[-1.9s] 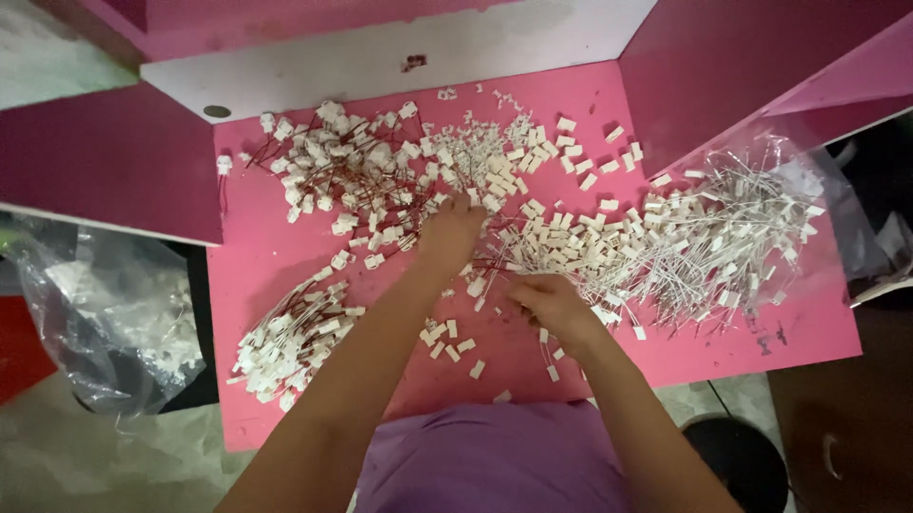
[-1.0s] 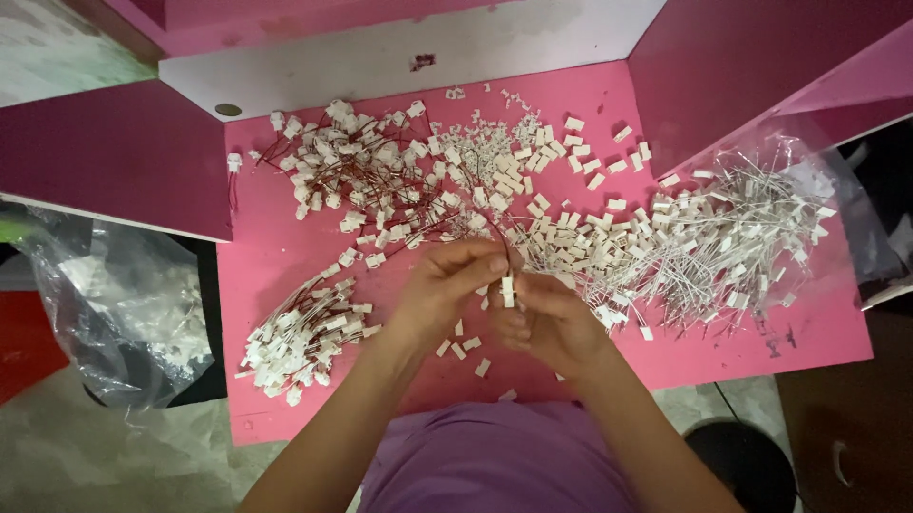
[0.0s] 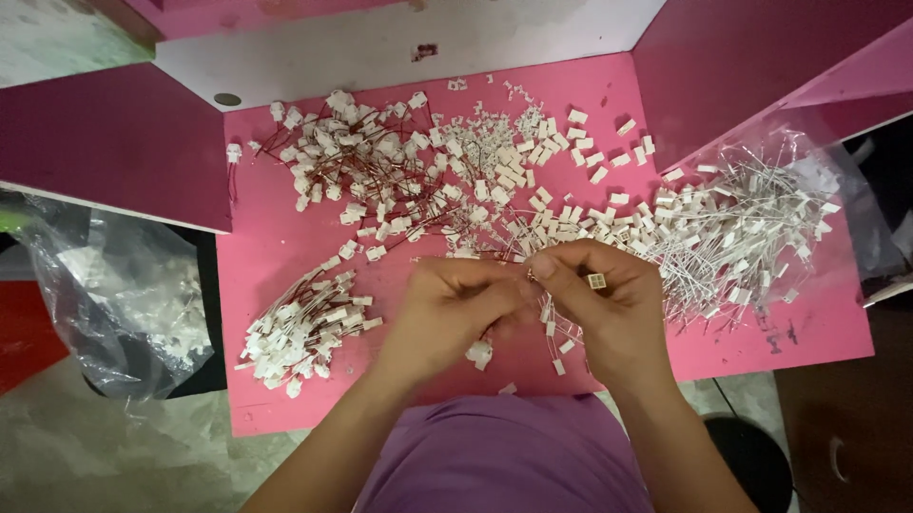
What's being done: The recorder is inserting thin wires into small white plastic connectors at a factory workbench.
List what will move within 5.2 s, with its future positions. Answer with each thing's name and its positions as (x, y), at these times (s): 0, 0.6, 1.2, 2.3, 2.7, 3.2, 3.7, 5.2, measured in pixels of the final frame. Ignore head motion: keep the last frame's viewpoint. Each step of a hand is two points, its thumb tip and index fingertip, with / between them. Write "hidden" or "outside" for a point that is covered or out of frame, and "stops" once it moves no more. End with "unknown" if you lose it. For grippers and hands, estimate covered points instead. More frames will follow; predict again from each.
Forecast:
red wire pair with white plug: (479, 351) (478, 348) (480, 356) (436, 350) (442, 355) (478, 350) (509, 304) hidden
small white connector housing: (596, 281) (586, 282) (582, 288) (520, 298) (529, 291) (530, 290) (535, 294) (511, 292)
left hand: (520, 289)/(533, 296) (512, 292)/(527, 292) (505, 296)/(514, 290) (487, 311)/(486, 326) (489, 319)/(493, 331) (508, 304)/(516, 312) (501, 315)/(488, 327) (502, 302)/(493, 308)
right hand: (546, 265)/(535, 263) (542, 266)/(531, 266) (536, 271)/(527, 274) (538, 305)/(526, 285) (553, 286)/(533, 276) (531, 296)/(512, 279) (554, 275)/(534, 284) (521, 283)/(512, 275)

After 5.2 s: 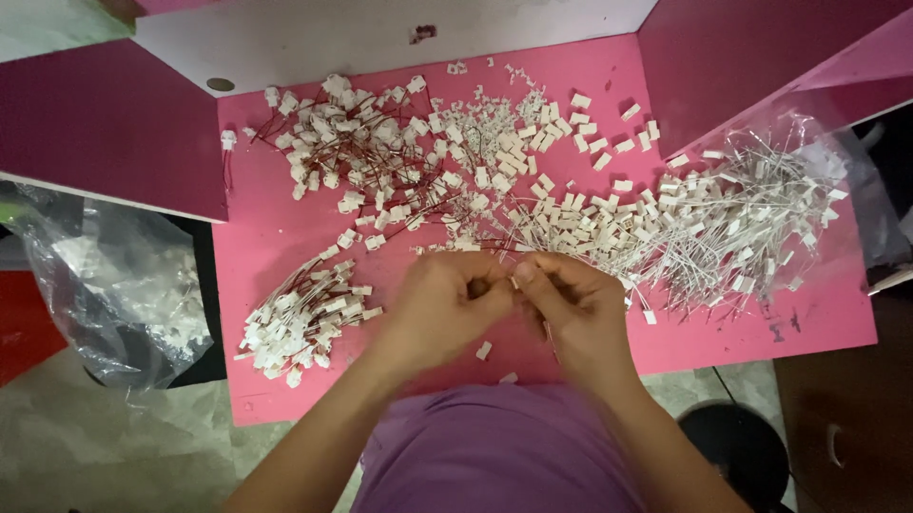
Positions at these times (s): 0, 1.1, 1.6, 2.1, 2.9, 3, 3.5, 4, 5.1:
red wire pair with white plug: hidden (466, 348) (494, 358) hidden hidden hidden hidden (577, 269) hidden
small white connector housing: (515, 282) (503, 288) (517, 288) (520, 273) (525, 266) (528, 266) (530, 274) (611, 264) (664, 323)
left hand: (505, 292)/(496, 298) (492, 279)/(495, 254) (507, 276)/(511, 254) (515, 290)/(506, 272) (514, 282)/(508, 263) (518, 283)/(517, 261) (525, 289)/(526, 258) (532, 285)/(535, 270) (498, 230)/(488, 203)
right hand: (525, 273)/(515, 265) (510, 277)/(500, 281) (526, 269)/(507, 267) (534, 262)/(529, 270) (549, 257)/(540, 259) (548, 259)/(539, 259) (554, 271)/(545, 275) (618, 257)/(609, 253) (643, 284)/(628, 300)

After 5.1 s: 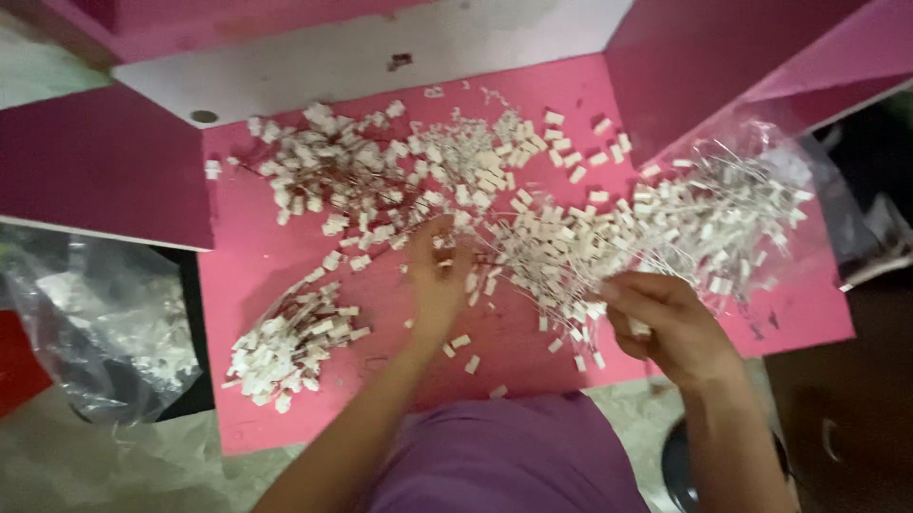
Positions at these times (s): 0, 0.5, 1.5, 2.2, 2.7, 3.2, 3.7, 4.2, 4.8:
red wire pair with white plug: hidden (569, 383) (554, 360) (523, 364) (514, 345) hidden hidden hidden hidden
small white connector housing: (638, 326) (570, 338) (576, 305) (550, 307) (539, 303) (530, 293) (521, 283) (511, 289) (518, 290)
white wire pair with small plug: (478, 242) (516, 265) (500, 351) (515, 278) (519, 294) (512, 286) (505, 278) stops
left hand: (475, 244)/(463, 218) (513, 252)/(521, 253) (513, 309)/(534, 291) (502, 291)/(507, 289) (520, 321)/(513, 328) (510, 317)/(510, 324) (504, 299)/(506, 313) (505, 301)/(503, 302) (495, 301)/(500, 310)
right hand: (615, 289)/(602, 306) (545, 299)/(536, 308) (550, 262)/(539, 265) (536, 264)/(529, 273) (537, 265)/(532, 281) (526, 265)/(523, 267) (537, 275)/(524, 254) (524, 282)/(512, 269) (532, 281)/(514, 275)

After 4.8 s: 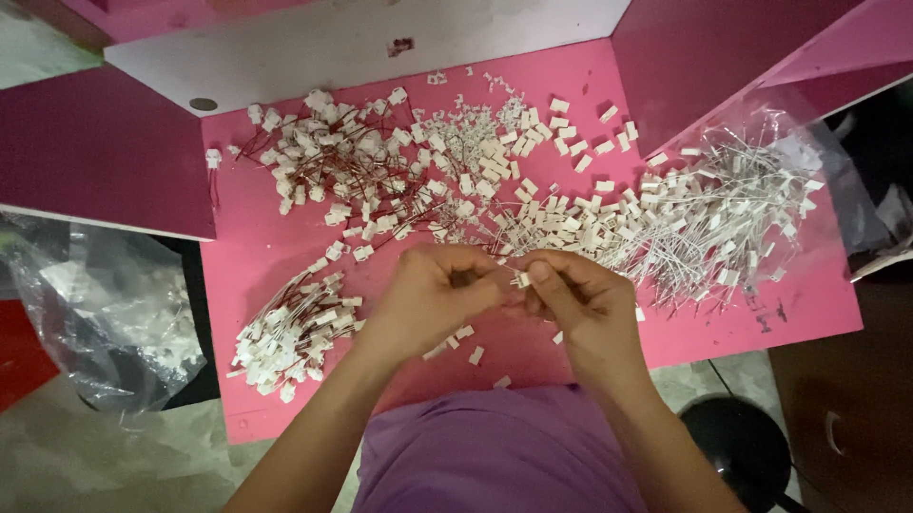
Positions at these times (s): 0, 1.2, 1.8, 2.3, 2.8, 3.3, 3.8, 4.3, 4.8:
red wire pair with white plug: hidden hidden (564, 308) (528, 287) hidden hidden hidden hidden hidden
white wire pair with small plug: (506, 269) hidden (525, 332) (508, 311) (506, 307) (506, 308) (510, 290) (489, 280) hidden
left hand: (499, 291)/(504, 299) (511, 289)/(506, 281) (495, 300)/(499, 285) (513, 282)/(525, 264) (522, 280)/(535, 257) (526, 272)/(534, 253) (516, 277)/(523, 254) (520, 277)/(527, 247) (524, 284)/(528, 258)
right hand: (537, 270)/(518, 265) (532, 272)/(517, 267) (570, 290)/(559, 294) (537, 277)/(527, 284) (543, 273)/(532, 273) (542, 269)/(530, 267) (547, 263)/(540, 261) (546, 262)/(530, 265) (551, 254)/(550, 263)

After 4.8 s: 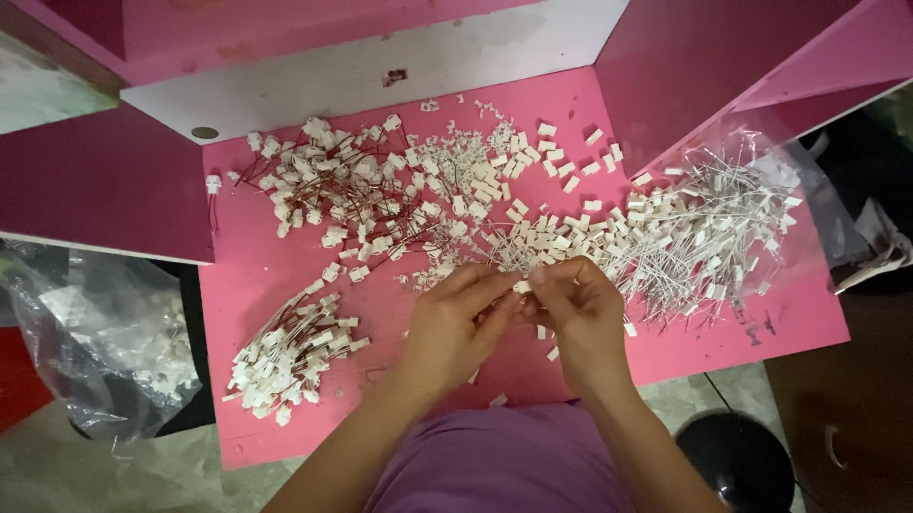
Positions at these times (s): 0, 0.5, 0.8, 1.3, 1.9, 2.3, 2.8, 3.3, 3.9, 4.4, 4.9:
small white connector housing: (522, 286) (478, 313) hidden hidden hidden hidden hidden hidden hidden hidden hidden
bunch of white connector housings: (426, 345) (426, 345) (426, 345) (426, 345) (430, 327) (446, 324) (455, 325) (491, 321) (487, 330) (494, 312) (502, 300)
left hand: (515, 301)/(517, 276) (458, 317)/(464, 298) (298, 330)/(296, 318) (444, 291)/(443, 285) (444, 298)/(446, 292) (391, 326)/(397, 321) (383, 354)/(391, 350) (387, 373)/(396, 369) (434, 358)/(445, 358) (454, 344)/(465, 345) (454, 296)/(458, 295)
right hand: (540, 272)/(540, 280) (506, 297)/(503, 302) (551, 277)/(537, 280) (533, 304)/(525, 310) (444, 343)/(426, 317) (429, 362)/(422, 344) (475, 384)/(452, 365) (497, 394)/(467, 347) (508, 371)/(478, 350) (506, 365)/(484, 353) (512, 325)/(502, 300)

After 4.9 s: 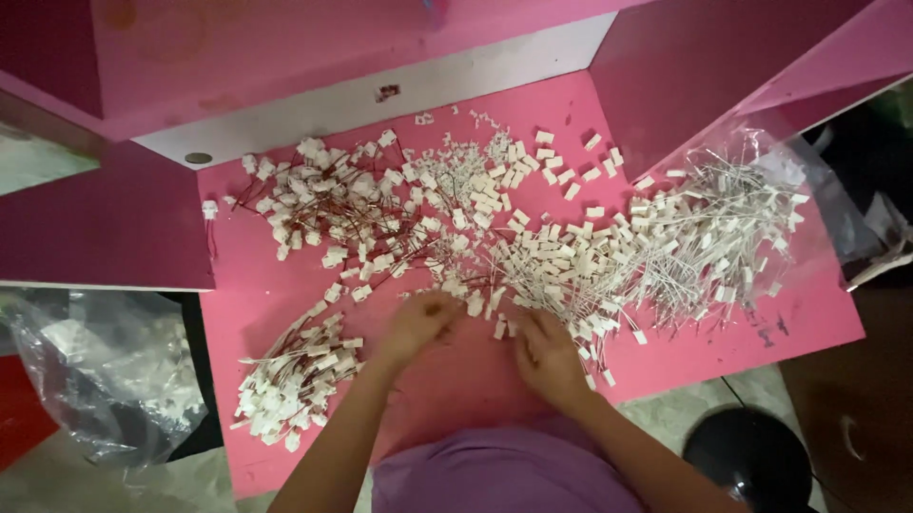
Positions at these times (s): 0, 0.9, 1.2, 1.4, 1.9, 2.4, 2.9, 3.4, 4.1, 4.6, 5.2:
bunch of white connector housings: (505, 328) (525, 357) (525, 357) (525, 357) (525, 357) (525, 357) (525, 357) (525, 357) hidden hidden hidden
red wire pair with white plug: (475, 304) (446, 289) (462, 300) (458, 314) (503, 296) (500, 309) (455, 384) (447, 389) (436, 389) (434, 386) (493, 359)
small white connector housing: hidden hidden (479, 316) hidden hidden hidden hidden hidden (496, 346) (508, 338) (520, 348)
left hand: (457, 314)/(461, 313) (464, 269)/(459, 284) (456, 279)/(460, 270) (456, 283)/(466, 273) (488, 309)/(497, 299) (495, 328)/(500, 320) (495, 337)/(507, 344) (485, 339)/(501, 342) (470, 350)/(483, 358) (469, 347)/(481, 350) (476, 373)/(478, 386)
right hand: (517, 343)/(506, 318) (491, 299)/(498, 264) (478, 306)/(464, 298) (469, 315)/(460, 327) (523, 297)/(510, 283) (518, 307)/(510, 296) (516, 306)/(504, 303) (509, 309)/(496, 309) (515, 343)/(506, 332) (526, 335)/(502, 312) (540, 325)/(507, 337)

